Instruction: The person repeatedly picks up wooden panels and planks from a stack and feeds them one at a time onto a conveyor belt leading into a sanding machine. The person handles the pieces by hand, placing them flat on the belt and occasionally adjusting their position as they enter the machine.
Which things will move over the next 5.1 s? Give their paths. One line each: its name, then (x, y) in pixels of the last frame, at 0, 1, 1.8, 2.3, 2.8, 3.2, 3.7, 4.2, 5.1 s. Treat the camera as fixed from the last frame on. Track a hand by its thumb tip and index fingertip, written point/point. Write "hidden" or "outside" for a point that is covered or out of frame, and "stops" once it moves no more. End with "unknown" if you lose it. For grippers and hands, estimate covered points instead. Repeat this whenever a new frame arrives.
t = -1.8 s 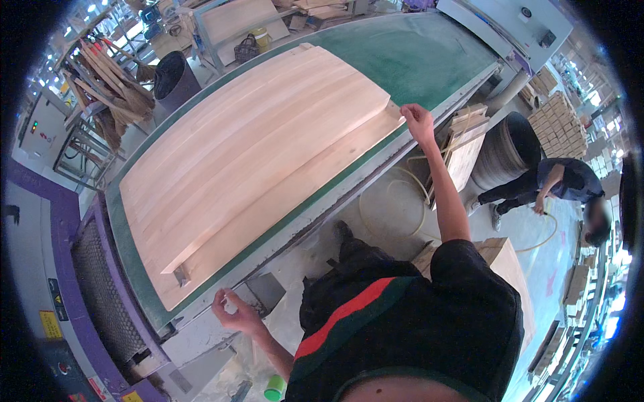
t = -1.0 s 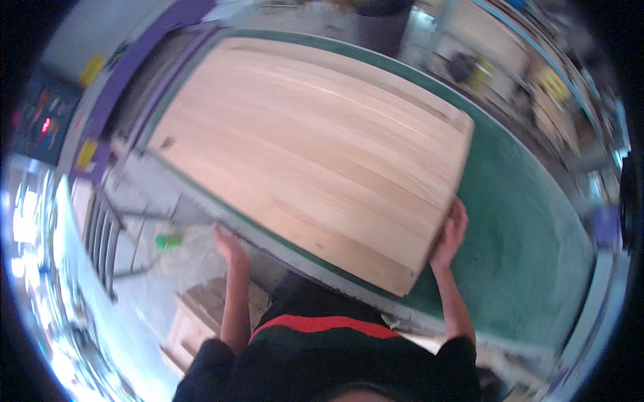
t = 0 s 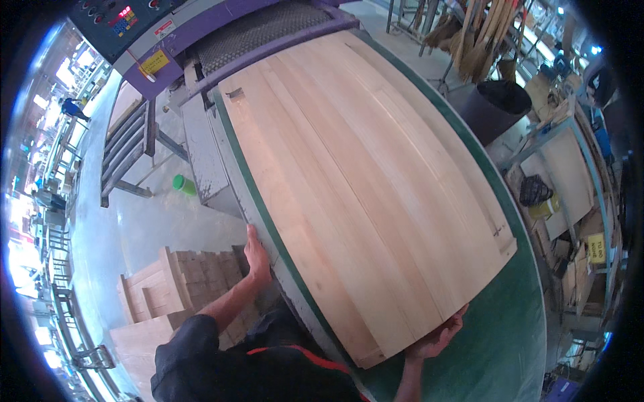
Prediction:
thick curved wooden panel: (372, 181) (331, 123) (318, 100) (304, 90) (305, 83) (298, 78) (298, 67) (289, 67) (289, 67)
flat wooden carrier board with cleats: (294, 231) (266, 159) (258, 145) (252, 130) (250, 124) (246, 119) (242, 106) (230, 108) (230, 108)
right hand: (449, 331)/(454, 311) (406, 232)/(412, 216) (385, 192)/(393, 194) (381, 175)/(407, 172) (366, 152)/(383, 157) (354, 137)/(374, 142) (345, 122)/(369, 129) (334, 145)/(342, 145) (293, 172)/(295, 177)

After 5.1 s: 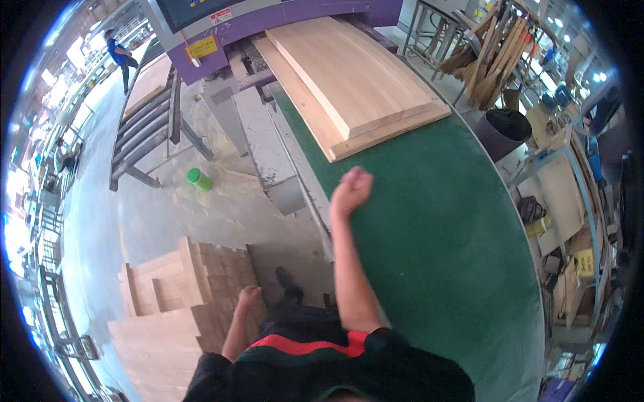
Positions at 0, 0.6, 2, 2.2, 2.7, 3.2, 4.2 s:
thick curved wooden panel: (347, 75) (339, 65) (325, 55) (329, 53) (325, 53) (317, 50) (321, 39)
flat wooden carrier board with cleats: (300, 100) (292, 90) (290, 81) (288, 76) (285, 74) (279, 70) (278, 58)
left hand: (256, 288)/(253, 289) (297, 228)/(295, 225) (332, 210)/(313, 211) (330, 212)/(313, 214) (330, 216)/(311, 215) (329, 214)/(310, 210) (249, 279)/(247, 280)
right hand: (354, 165)/(352, 170) (383, 101)/(401, 114) (365, 75)/(384, 91) (361, 73)/(380, 87) (353, 67)/(373, 82) (343, 64)/(364, 77) (258, 178)/(259, 180)

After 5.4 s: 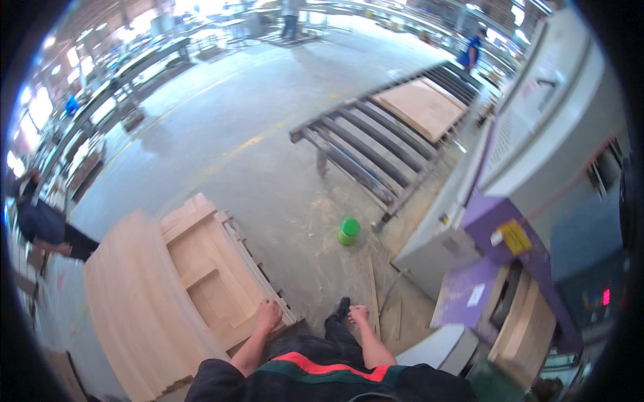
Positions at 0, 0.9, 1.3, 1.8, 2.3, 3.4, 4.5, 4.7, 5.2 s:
flat wooden carrier board with cleats: (423, 106) (423, 106) (423, 106) (423, 106) (422, 105) (387, 126) (382, 132) (383, 131) (380, 142)
left hand: (283, 308)/(276, 301) (277, 251)/(274, 254) (269, 200)/(268, 203) (252, 206)/(249, 212) (244, 204)/(240, 211) (241, 160)/(239, 165) (232, 165)/(231, 170) (230, 168)/(228, 173) (238, 164)/(237, 168)
right hand: (351, 306)/(350, 310) (351, 202)/(352, 204) (352, 161)/(353, 163) (401, 129)/(408, 127) (403, 123)/(413, 119) (361, 166)/(377, 161) (362, 163)/(353, 175) (362, 163)/(354, 173) (352, 179)/(349, 191)

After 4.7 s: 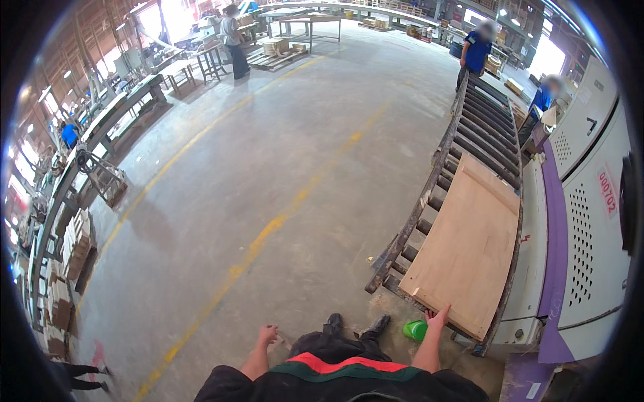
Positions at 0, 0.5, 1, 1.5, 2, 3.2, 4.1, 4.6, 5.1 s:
flat wooden carrier board with cleats: (467, 246) (462, 260) (463, 262) (473, 264) (480, 273) (453, 281) (474, 282) (455, 291) (463, 287)
left hand: (278, 326)/(276, 327) (290, 321)/(287, 322) (302, 317)/(300, 318) (325, 309)/(319, 307) (353, 310)/(345, 309) (364, 315)/(350, 329) (390, 345)/(383, 339) (469, 245)/(472, 232) (482, 229)/(479, 218)
right hand: (451, 303)/(439, 310) (441, 323)/(433, 327) (435, 344)/(426, 345) (427, 325)/(422, 333) (432, 334)/(428, 342) (450, 374)/(444, 374) (421, 358)/(412, 361) (387, 384)/(385, 380) (379, 392)/(374, 393)

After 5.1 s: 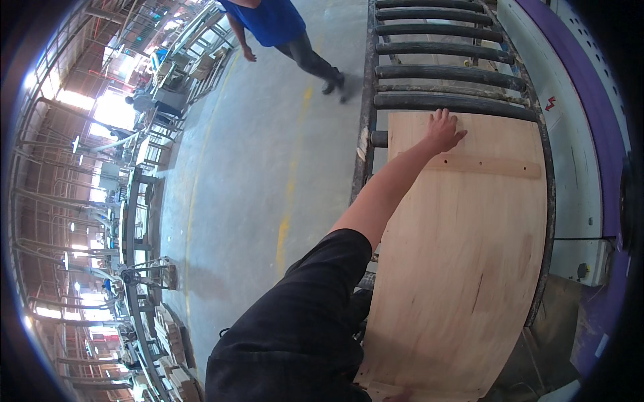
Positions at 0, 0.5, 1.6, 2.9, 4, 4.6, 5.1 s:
flat wooden carrier board with cleats: (458, 251) (450, 262) outside outside outside outside hidden
left hand: (465, 133)/(454, 118) (471, 122)/(453, 131) (577, 298)/(557, 278) unknown
right hand: (410, 379)/(411, 377) (412, 381)/(412, 381) outside unknown

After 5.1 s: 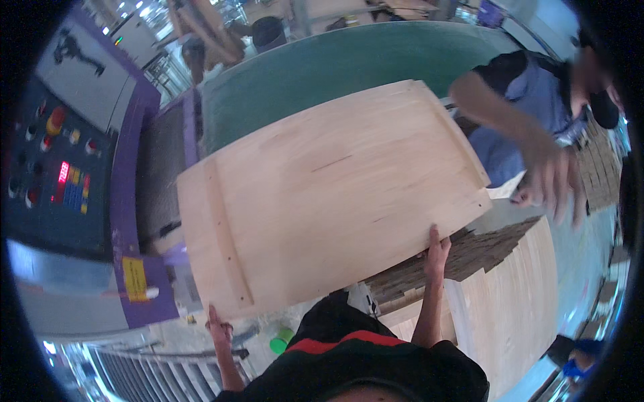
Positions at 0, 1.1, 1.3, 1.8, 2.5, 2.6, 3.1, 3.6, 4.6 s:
flat wooden carrier board with cleats: (327, 196) (341, 81) (345, 77) (355, 61) (362, 66) (360, 66) (412, 82) stops
left hand: (210, 306)/(222, 312) (253, 148)/(254, 160) (257, 146)/(257, 160) (278, 120)/(283, 136) (283, 117)/(284, 131) (279, 121)/(280, 135) (295, 140)/(297, 154) (460, 291)/(455, 287) (463, 256)/(455, 259)
right hand: (434, 227)/(432, 225) (446, 183)/(440, 195) (455, 273)/(451, 279) (427, 237)/(423, 241) (429, 291)/(424, 294) (429, 289)/(424, 292) (409, 299)/(406, 304) (406, 367)/(402, 369) (375, 373)/(370, 374)

